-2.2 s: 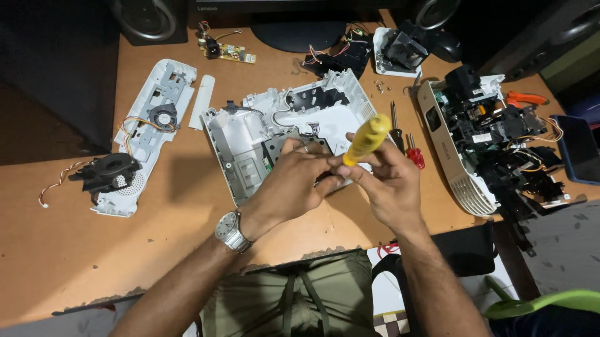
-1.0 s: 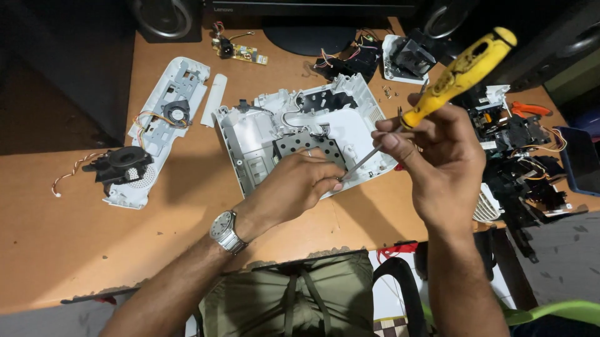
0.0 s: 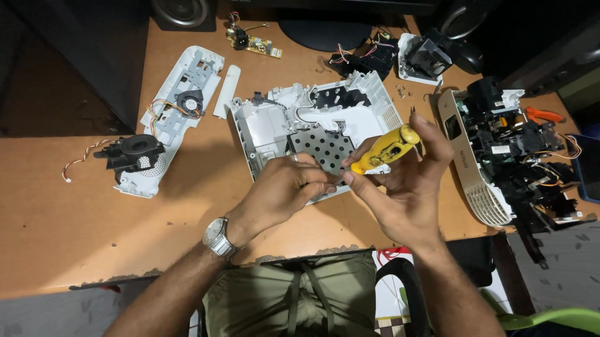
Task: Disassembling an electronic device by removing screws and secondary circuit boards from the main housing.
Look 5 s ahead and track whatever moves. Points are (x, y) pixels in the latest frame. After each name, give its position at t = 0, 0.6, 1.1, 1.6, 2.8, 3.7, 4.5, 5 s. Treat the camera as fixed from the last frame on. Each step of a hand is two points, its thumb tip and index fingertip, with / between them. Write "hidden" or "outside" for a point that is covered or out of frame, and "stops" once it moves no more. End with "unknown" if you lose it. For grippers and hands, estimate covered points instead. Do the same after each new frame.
yellow-handled screwdriver: (377, 154) (368, 157) (366, 165) (348, 175) (355, 161) (353, 162) (405, 159) (429, 160)
left hand: (330, 184)/(337, 186) (325, 184)/(331, 188) (311, 183)/(330, 185) (317, 182)/(330, 183) (306, 162)/(315, 175) (323, 188)/(314, 202) (318, 185)/(331, 180) (311, 205)/(303, 208)
right hand: (349, 173)/(409, 125) (340, 176)/(398, 131) (337, 173)/(397, 151) (344, 188)/(346, 151) (340, 172)/(346, 133) (330, 193)/(356, 120) (363, 183)/(372, 152) (385, 182)/(397, 152)

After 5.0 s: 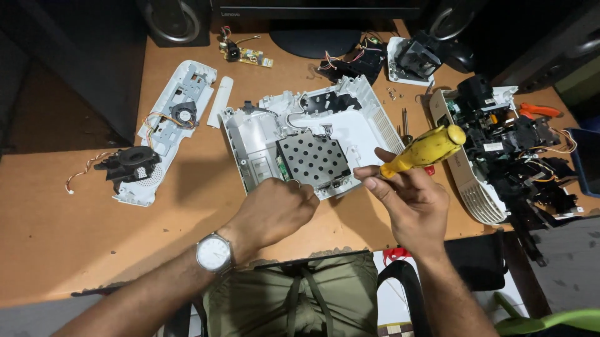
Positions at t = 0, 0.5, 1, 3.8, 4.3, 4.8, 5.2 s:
yellow-handled screwdriver: (410, 158) (455, 135) (443, 138) (403, 150) (403, 156) stops
left hand: (302, 207)/(294, 211) (304, 207)/(301, 206) (371, 127)/(376, 123) (191, 313)/(288, 321) (273, 192)/(275, 171) (226, 164)/(229, 148) (279, 83)/(275, 75)
right hand: (369, 182)/(378, 152) (430, 153)/(445, 130) (432, 148)/(442, 140) (410, 160)/(406, 143) (320, 193)/(354, 143) (333, 194)/(384, 155) (362, 209)/(348, 196)

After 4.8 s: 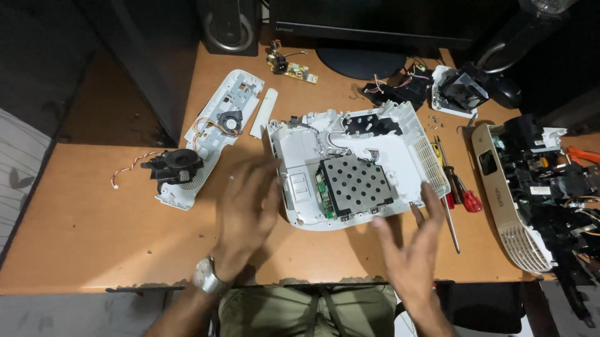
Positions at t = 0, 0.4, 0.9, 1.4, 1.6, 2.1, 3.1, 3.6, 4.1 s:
white plastic projector housing: (354, 166) (356, 164) (357, 165) (353, 166) (348, 166) (353, 178) (341, 186) (336, 182) (335, 182)
circuit board with perforated metal shield: (354, 186) (354, 186) (354, 186) (354, 186) (354, 186) (354, 186) (378, 157) (373, 153) (372, 153)
left hand: (275, 179)/(278, 163) (329, 102)/(323, 92) (343, 106)/(327, 115) (330, 108)/(324, 115) (323, 102)/(311, 117) (288, 171)/(285, 177) (328, 226)/(318, 243) (318, 219)/(322, 240) (319, 221)/(321, 241)
right hand: (376, 221)/(430, 186) (401, 238)/(384, 222) (397, 233)/(381, 220) (405, 240)/(379, 221) (419, 246)/(389, 225) (473, 196)/(425, 181) (404, 112)/(376, 124) (387, 111)/(370, 121) (380, 118)/(373, 119)

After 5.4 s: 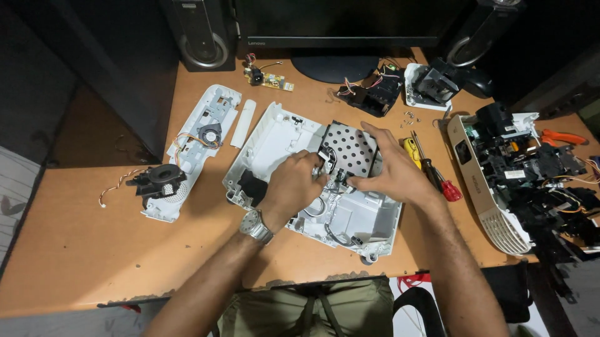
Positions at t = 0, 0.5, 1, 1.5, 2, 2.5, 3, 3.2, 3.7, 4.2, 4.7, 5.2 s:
left hand: (325, 176)/(319, 168) (325, 175)/(319, 167) (319, 171)/(321, 166) (316, 166)/(319, 163) (320, 158)/(322, 141) (331, 152)/(341, 143) (340, 149)/(338, 147) (341, 155)/(346, 157) (334, 159)/(344, 157) (323, 161)/(345, 157) (316, 164)/(344, 161) (323, 166)/(346, 164)

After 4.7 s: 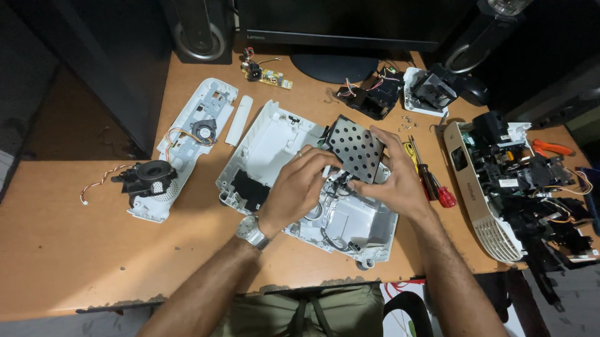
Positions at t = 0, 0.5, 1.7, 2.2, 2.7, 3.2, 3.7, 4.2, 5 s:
circuit board with perforated metal shield: (354, 152) (355, 152) (355, 150) (352, 150) (352, 150) (353, 149) (354, 149) (357, 148) (368, 155)
left hand: (316, 168)/(345, 166) (322, 171)/(345, 169) (320, 161)/(320, 152) (314, 166)/(319, 162) (323, 159)/(316, 150) (299, 154)/(305, 155) (305, 167)/(308, 177) (311, 164)/(303, 157) (353, 201)/(341, 194)
right hand: (354, 188)/(373, 130) (353, 190)/(372, 132) (357, 182)/(379, 131) (357, 182)/(377, 132) (353, 180)/(375, 131) (356, 179)/(380, 133) (357, 179)/(381, 132) (352, 176)/(381, 134) (344, 177)/(389, 142)

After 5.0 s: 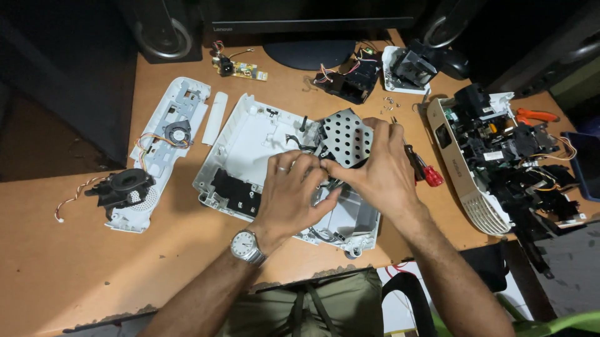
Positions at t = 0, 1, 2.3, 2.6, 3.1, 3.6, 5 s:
left hand: (336, 189)/(322, 184) (339, 186)/(334, 136) (337, 187)/(334, 132) stops
right hand: (323, 166)/(367, 124) (369, 163)/(378, 137) (346, 181)/(352, 183) (344, 186)/(353, 185) (346, 178)/(359, 183) (337, 186)/(349, 182) (348, 191)/(352, 184)

